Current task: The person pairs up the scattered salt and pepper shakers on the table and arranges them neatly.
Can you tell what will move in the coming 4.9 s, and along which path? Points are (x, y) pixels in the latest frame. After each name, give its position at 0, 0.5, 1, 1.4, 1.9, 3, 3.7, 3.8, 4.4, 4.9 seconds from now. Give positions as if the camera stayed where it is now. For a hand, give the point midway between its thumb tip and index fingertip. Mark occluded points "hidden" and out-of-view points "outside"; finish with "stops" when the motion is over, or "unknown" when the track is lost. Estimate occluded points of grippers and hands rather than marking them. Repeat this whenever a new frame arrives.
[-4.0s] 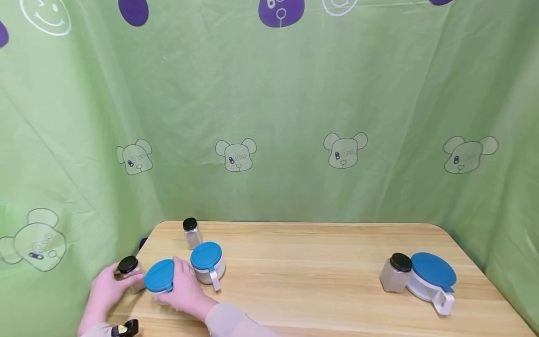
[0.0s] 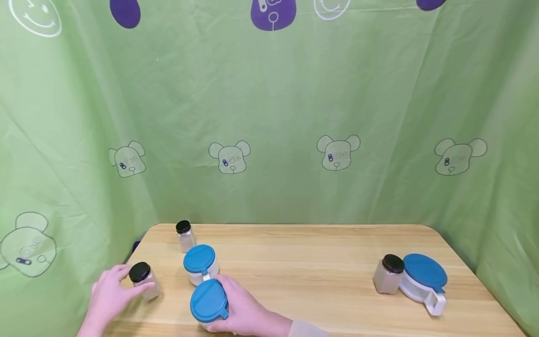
glass shaker with black lid: (145, 281) (152, 286) (160, 288) (167, 292) (178, 296) (203, 297) (218, 294) (220, 293) (228, 283) (236, 276)
white pot with blue lid: (211, 304) (222, 302) (234, 295) (241, 293) (248, 289) (267, 278) (276, 274) (276, 273) (284, 270) (292, 267)
left hand: (158, 273) (167, 278) (178, 281) (185, 285) (197, 289) (222, 292) (237, 289) (238, 288) (244, 280) (252, 273)
right hand: (222, 298) (232, 295) (245, 288) (252, 284) (260, 280) (280, 271) (289, 266) (290, 266) (298, 262) (306, 259)

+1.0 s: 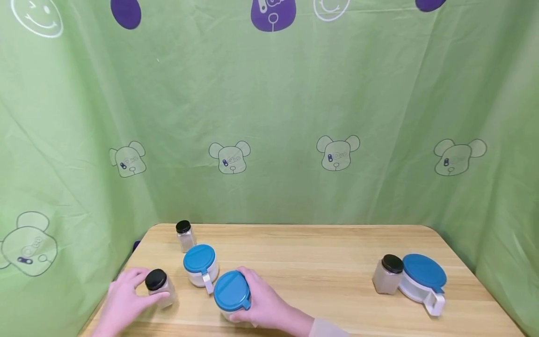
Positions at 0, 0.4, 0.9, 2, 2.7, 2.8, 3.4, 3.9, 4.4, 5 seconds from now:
glass shaker with black lid: (160, 287) (167, 291) (178, 295) (203, 297) (218, 293) (220, 292) (227, 282) (236, 275) (245, 270) (254, 263)
white pot with blue lid: (233, 295) (241, 292) (248, 289) (266, 278) (275, 274) (276, 273) (284, 270) (291, 267) (301, 263) (310, 262)
left hand: (178, 281) (185, 284) (196, 289) (222, 291) (236, 289) (238, 288) (244, 279) (252, 273) (261, 266) (270, 258)
right hand: (245, 288) (252, 284) (260, 280) (279, 271) (288, 266) (290, 266) (297, 262) (306, 259) (316, 256) (326, 255)

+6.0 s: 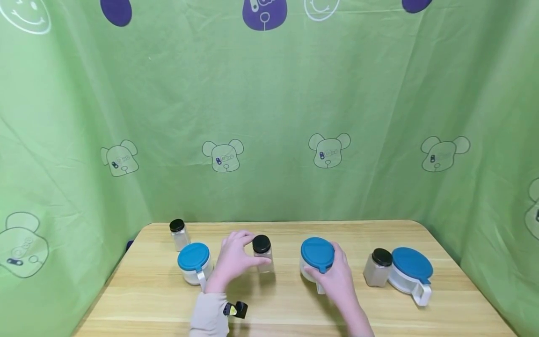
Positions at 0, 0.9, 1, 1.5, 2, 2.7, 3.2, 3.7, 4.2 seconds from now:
glass shaker with black lid: (263, 254) (277, 251) (279, 251) (286, 253) (293, 256) (300, 263) stops
white pot with blue lid: (317, 258) (323, 261) (323, 261) (325, 264) (326, 265) stops
left hand: (279, 248) (292, 244) (294, 245) (302, 247) (308, 251) (315, 257) stops
right hand: (333, 252) (338, 255) (339, 255) (342, 257) (342, 258) (344, 260) stops

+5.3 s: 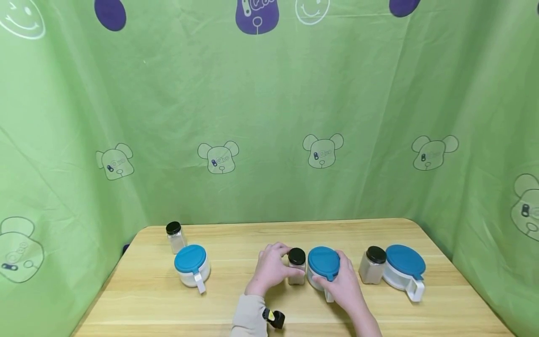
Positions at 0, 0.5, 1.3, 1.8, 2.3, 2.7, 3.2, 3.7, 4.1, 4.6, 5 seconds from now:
left hand: (312, 260) (312, 259) (313, 259) (312, 254) (303, 246) (291, 245) (277, 251) (261, 255) (248, 251) (232, 247) (222, 244)
right hand: (338, 261) (339, 261) (338, 261) (338, 255) (335, 250) (331, 248) (323, 250) (310, 254) (294, 261) (276, 270) (262, 274)

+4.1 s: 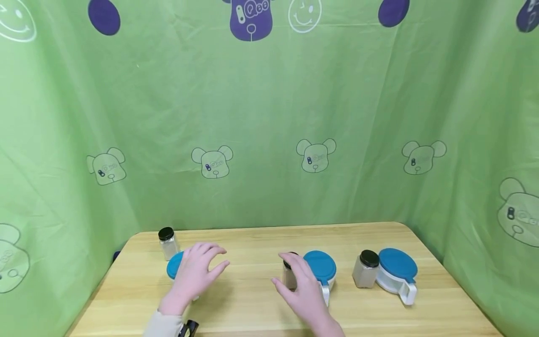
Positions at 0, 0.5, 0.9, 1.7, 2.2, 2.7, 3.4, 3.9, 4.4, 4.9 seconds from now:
left hand: (242, 256) (225, 251) (216, 249) (195, 244) (182, 241) (175, 240) (177, 233) (180, 234) stops
right hand: (288, 265) (270, 274) (256, 279) (228, 280) (220, 276) (209, 272) (206, 266) (202, 264) stops

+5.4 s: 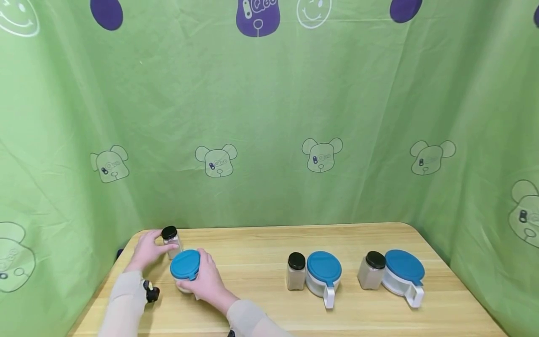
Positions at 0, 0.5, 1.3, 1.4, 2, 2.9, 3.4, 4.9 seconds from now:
glass shaker with black lid: (172, 242) (173, 243) (169, 242) (168, 243) (166, 244) (166, 250) (171, 254) (187, 261)
white pot with blue lid: (187, 271) (187, 270) (190, 269) (191, 269) (193, 266) (204, 263) (209, 262) (225, 268)
left hand: (187, 237) (186, 237) (182, 236) (182, 237) (178, 239) (179, 244) (184, 248) (202, 255)
right hand: (202, 263) (203, 263) (206, 262) (207, 262) (208, 259) (220, 255) (224, 254) (239, 261)

